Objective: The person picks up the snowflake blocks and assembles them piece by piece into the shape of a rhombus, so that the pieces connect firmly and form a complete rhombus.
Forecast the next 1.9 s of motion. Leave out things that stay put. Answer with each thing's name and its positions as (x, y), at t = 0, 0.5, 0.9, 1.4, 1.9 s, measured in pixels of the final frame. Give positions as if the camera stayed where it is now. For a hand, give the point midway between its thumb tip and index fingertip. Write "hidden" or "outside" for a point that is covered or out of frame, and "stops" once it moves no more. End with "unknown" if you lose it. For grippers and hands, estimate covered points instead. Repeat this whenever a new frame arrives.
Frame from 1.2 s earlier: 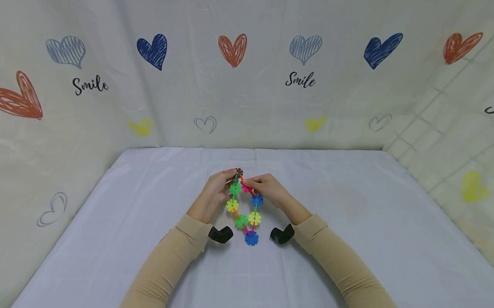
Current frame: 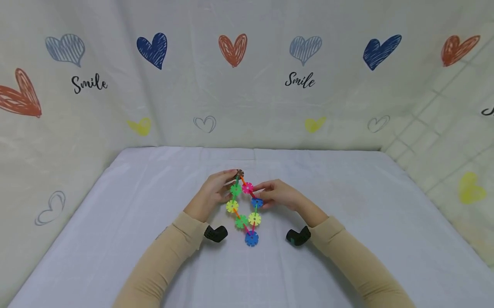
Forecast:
colorful snowflake block rhombus: (245, 208) (249, 204) (254, 195) (258, 190) (255, 191)
left hand: (244, 171) (243, 179) (245, 189) (248, 184) (247, 184)
right hand: (260, 193) (266, 191) (273, 184) stops

